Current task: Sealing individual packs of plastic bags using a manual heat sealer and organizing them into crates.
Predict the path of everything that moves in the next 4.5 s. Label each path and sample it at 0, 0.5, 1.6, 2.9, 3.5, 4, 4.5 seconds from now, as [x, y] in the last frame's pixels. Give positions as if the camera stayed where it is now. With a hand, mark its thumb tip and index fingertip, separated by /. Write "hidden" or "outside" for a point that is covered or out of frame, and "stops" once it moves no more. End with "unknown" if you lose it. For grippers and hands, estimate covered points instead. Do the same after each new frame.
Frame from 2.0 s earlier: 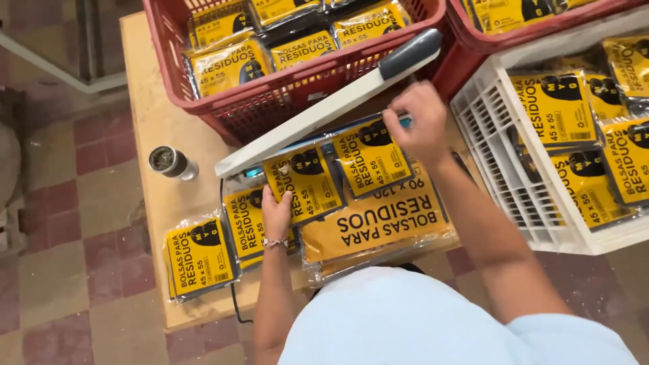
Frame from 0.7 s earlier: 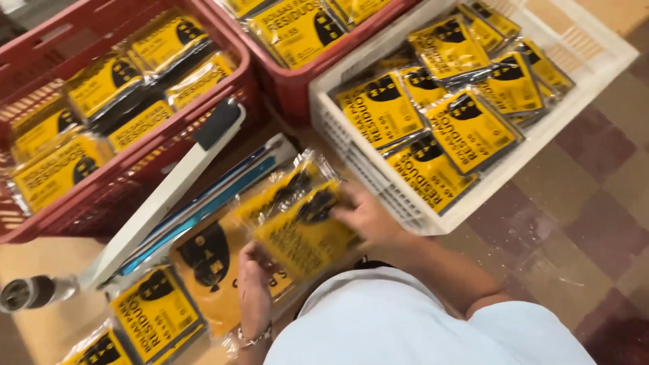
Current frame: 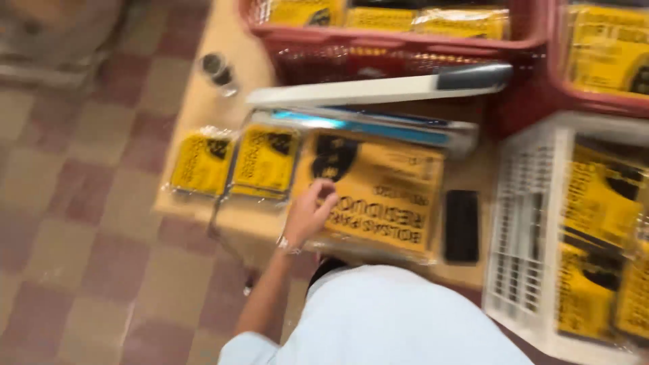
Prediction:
yellow 45x55 bag pack: [266, 159] [274, 163] [303, 200] [318, 165] [318, 161] [312, 158] [312, 159]
left hand: [336, 195]/[333, 188] [262, 154]/[243, 157] [267, 175]/[277, 175] [289, 131]/[289, 131] [292, 130]/[284, 129] [369, 165]/[370, 144] [369, 165]/[369, 143]
right hand: [576, 159]/[593, 141] [444, 184]/[453, 162] [326, 199]/[329, 186] [425, 137]/[420, 145] [428, 136]/[428, 138] [374, 160]/[378, 141] [372, 150]/[372, 137]

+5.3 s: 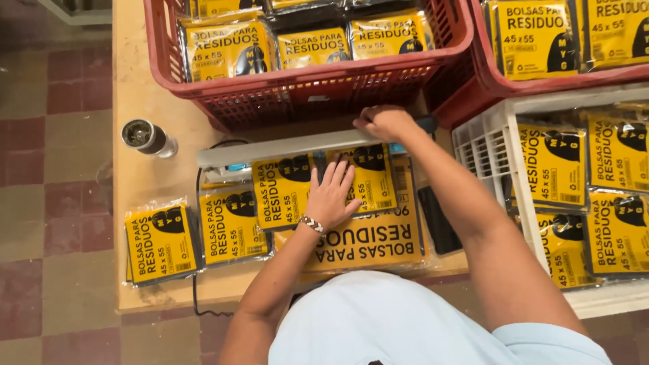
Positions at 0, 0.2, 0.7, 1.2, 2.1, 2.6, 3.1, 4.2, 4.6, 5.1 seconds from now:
heat sealer with white lever arm: [316, 143] [316, 145] [322, 139] [320, 145] [322, 146] [318, 145] [317, 139] [332, 132] stops
yellow 45x55 bag pack: [286, 191] [284, 192] [285, 192] [286, 190] [290, 195] [288, 192] [288, 191] [353, 206] hidden hidden
yellow 45x55 bag pack: [365, 179] [364, 180] [363, 180] [361, 181] [361, 181] [361, 181] [361, 181] [410, 232] [483, 253] [579, 224]
left hand: [362, 201]/[354, 169] [359, 201]/[353, 170] [361, 197]/[353, 167] [356, 197]/[346, 171] [275, 190]/[262, 186] [269, 194]/[263, 189] [272, 194]/[252, 185] [340, 220]/[344, 206] [414, 238]/[416, 231] [341, 229]/[339, 228]
right hand: [355, 124]/[364, 123] [350, 123]/[360, 119] [354, 124]/[361, 115] [354, 130]/[360, 119] [348, 132]/[367, 123] [348, 133]/[365, 124] [378, 133]/[372, 144] [428, 233]/[438, 220] [545, 273]/[516, 261] [599, 223]/[619, 195]

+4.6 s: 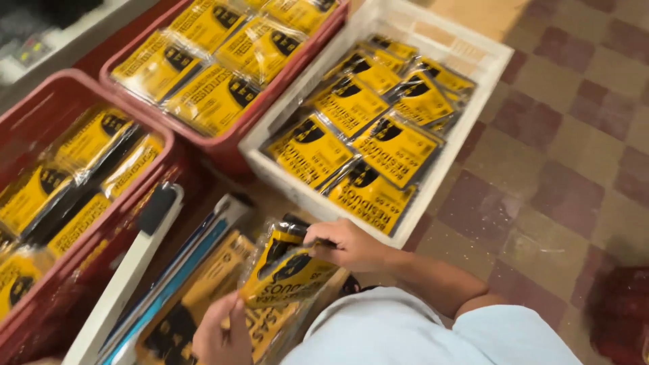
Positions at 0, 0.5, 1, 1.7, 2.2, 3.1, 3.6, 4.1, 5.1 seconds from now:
yellow 45x55 bag pack: [287, 269] [361, 169] hidden hidden [366, 185] stops
yellow 45x55 bag pack: outside outside outside outside outside [238, 326] [221, 337] [223, 339] [172, 339]
yellow 45x55 bag pack: hidden hidden hidden hidden hidden [269, 297] [261, 297] [255, 298] [214, 280]
left hand: [239, 306]/[236, 299] [231, 333]/[229, 333] outside outside outside [187, 324]/[192, 323] [170, 345]/[168, 345] [162, 354]/[163, 357] [139, 364]/[130, 364]
right hand: [311, 252]/[307, 253] [374, 156]/[369, 128] [278, 224]/[262, 210] outside outside [230, 275]/[233, 278] [234, 268]/[233, 269] [230, 279]/[223, 265] [210, 315]/[190, 285]

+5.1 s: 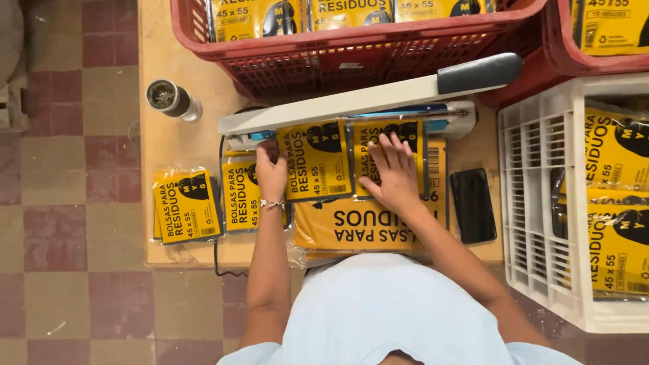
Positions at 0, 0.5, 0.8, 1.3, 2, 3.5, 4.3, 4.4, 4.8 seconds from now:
heat sealer with white lever arm: [370, 99] [370, 99] [370, 99] [361, 101] [337, 121] [334, 120] [348, 121] [355, 117] [365, 116]
yellow 45x55 bag pack: [315, 160] [309, 163] [310, 162] [310, 161] [306, 166] [307, 168] [307, 165] [308, 167] [317, 199]
left hand: [282, 151]/[275, 144] [276, 151]/[269, 144] [277, 150]/[270, 144] [279, 148]/[271, 146] [281, 151]/[261, 148] [287, 153]/[281, 152] [294, 163]/[268, 151] [295, 166]/[271, 146] [297, 203]/[298, 195]
right hand: [357, 177]/[369, 142] [360, 175]/[372, 140] [359, 175]/[372, 141] [386, 76]/[413, 70] [381, 103]/[396, 91] [373, 108]/[399, 101] [401, 93]/[402, 83] [423, 117]/[421, 119] [390, 164]/[412, 148]

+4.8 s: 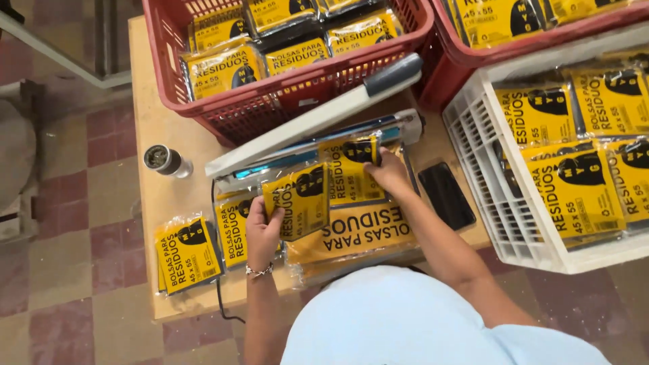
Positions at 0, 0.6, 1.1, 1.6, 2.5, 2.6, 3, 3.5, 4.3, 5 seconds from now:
yellow 45x55 bag pack: [297, 202] [384, 186] [474, 217] outside hidden hidden hidden hidden hidden hidden
yellow 45x55 bag pack: [353, 170] [427, 186] hidden hidden hidden hidden hidden hidden hidden hidden
yellow 45x55 bag pack: [239, 229] [239, 229] [239, 229] [239, 229] [239, 229] [239, 229] [256, 230] [286, 230] [344, 211] [314, 194]
yellow 45x55 bag pack: hidden hidden hidden hidden hidden hidden hidden hidden [389, 202] [374, 175]
left hand: [281, 209]/[280, 202] [361, 185]/[362, 170] [431, 197]/[437, 197] [350, 197]/[352, 194] [230, 226]/[214, 228] [241, 215]/[223, 219] [244, 221]/[233, 216] [259, 230]/[255, 225] [310, 184]/[310, 185] [280, 185]/[268, 183]
right hand: [359, 167]/[376, 152] [423, 192]/[423, 170] [506, 217]/[502, 205] outside unknown

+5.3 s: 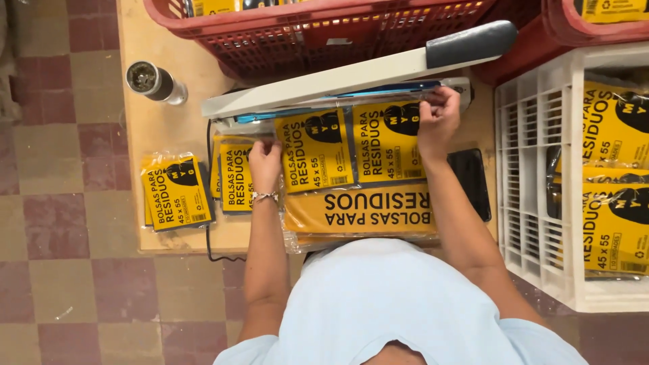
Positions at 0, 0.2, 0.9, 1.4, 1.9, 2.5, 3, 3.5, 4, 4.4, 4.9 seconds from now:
heat sealer with white lever arm: [358, 76] [358, 76] [358, 76] [358, 76] [350, 80] [331, 98] [324, 99] [324, 99] [326, 98] [329, 96] [337, 87]
yellow 45x55 bag pack: [315, 151] [304, 147] [303, 146] [303, 144] [304, 145] [303, 147] [302, 148] [300, 148] [299, 148] [300, 147] [303, 143]
left hand: [280, 144]/[278, 143] [267, 135]/[269, 133] [269, 136]/[269, 134] [267, 135]/[270, 131] [266, 133]/[267, 128] [268, 135]/[265, 134] [273, 135]/[272, 142] [275, 136]/[274, 140] [276, 136]/[271, 146] [284, 140]/[263, 135] [284, 142]/[272, 130]
right hand: [426, 102]/[438, 88] [425, 101]/[437, 87] [353, 151]/[365, 116] [352, 150]/[361, 116] [391, 35]/[414, 39] [379, 82]/[402, 66] [374, 85]/[403, 70] [372, 90]/[400, 68] [371, 85]/[400, 65] [375, 83]/[403, 64] [416, 87]/[418, 97]

